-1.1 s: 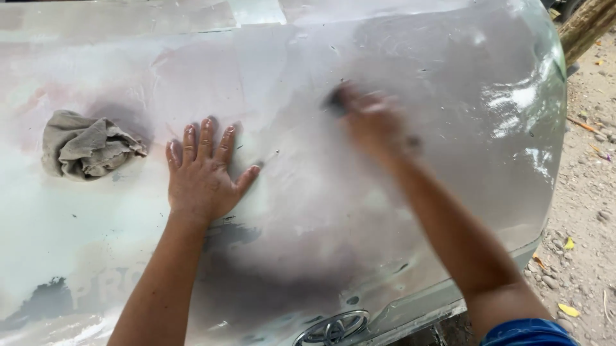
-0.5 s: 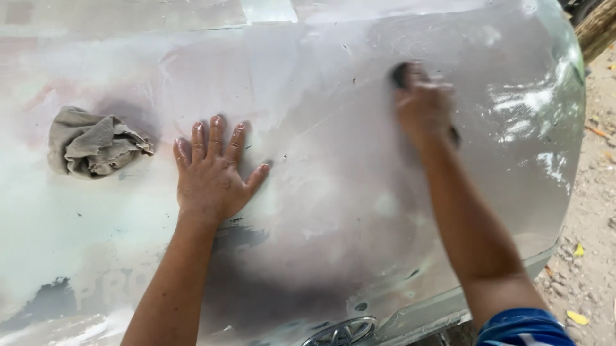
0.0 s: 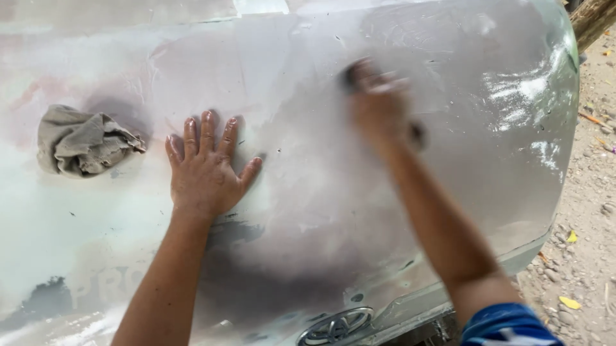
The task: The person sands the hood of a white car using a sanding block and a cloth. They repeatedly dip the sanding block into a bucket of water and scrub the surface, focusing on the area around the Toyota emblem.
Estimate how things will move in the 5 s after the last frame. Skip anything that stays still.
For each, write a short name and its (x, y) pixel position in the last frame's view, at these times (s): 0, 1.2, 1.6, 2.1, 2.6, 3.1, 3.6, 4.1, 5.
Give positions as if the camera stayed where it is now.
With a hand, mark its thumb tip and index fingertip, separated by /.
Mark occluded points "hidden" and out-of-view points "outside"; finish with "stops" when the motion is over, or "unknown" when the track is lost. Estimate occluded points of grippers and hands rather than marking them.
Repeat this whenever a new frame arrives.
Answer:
black sanding block: (382, 104) (450, 106) (404, 136) (448, 132) (486, 112) (430, 103) (403, 105) (334, 94) (391, 135)
left hand: (257, 160)/(231, 118) (236, 148)/(226, 114) (236, 146)/(228, 111) (239, 140)/(229, 106) (237, 135)/(224, 97) (219, 122)/(204, 82) (210, 138)/(194, 102) (219, 157)/(210, 132) (237, 167)/(217, 143)
right hand: (328, 111)/(333, 75) (364, 129)/(377, 93) (371, 141)/(386, 120) (418, 124)/(437, 96) (457, 92)/(481, 75) (405, 79)/(427, 49) (322, 102)/(324, 70) (295, 94)/(301, 48) (342, 144)/(351, 112)

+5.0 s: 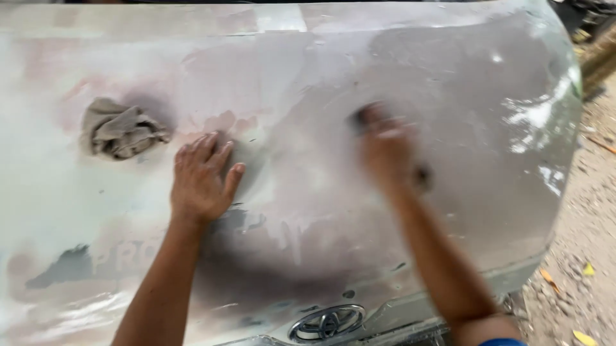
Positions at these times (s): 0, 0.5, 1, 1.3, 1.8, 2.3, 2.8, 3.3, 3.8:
black sanding block: (390, 146) (453, 155) (447, 160) (481, 169) (458, 136) (408, 124) (388, 131) (337, 135) (305, 150)
crumpled gray cloth: (121, 129) (121, 129) (369, 105) (324, 129) (221, 111) stops
left hand: (241, 164)/(227, 141) (158, 142)/(92, 109) (375, 101)/(366, 101) (326, 123)/(322, 122) (265, 273)/(256, 215) (232, 146)/(200, 112) (231, 169)/(198, 130) (237, 164)/(207, 123) (232, 166)/(203, 127)
right hand: (344, 152)/(353, 122) (425, 141)/(441, 112) (422, 145)/(440, 113) (456, 148)/(482, 130) (346, 141)/(356, 117) (321, 128)/(324, 97) (304, 139)/(313, 107) (317, 129)/(324, 94) (283, 147)/(275, 113)

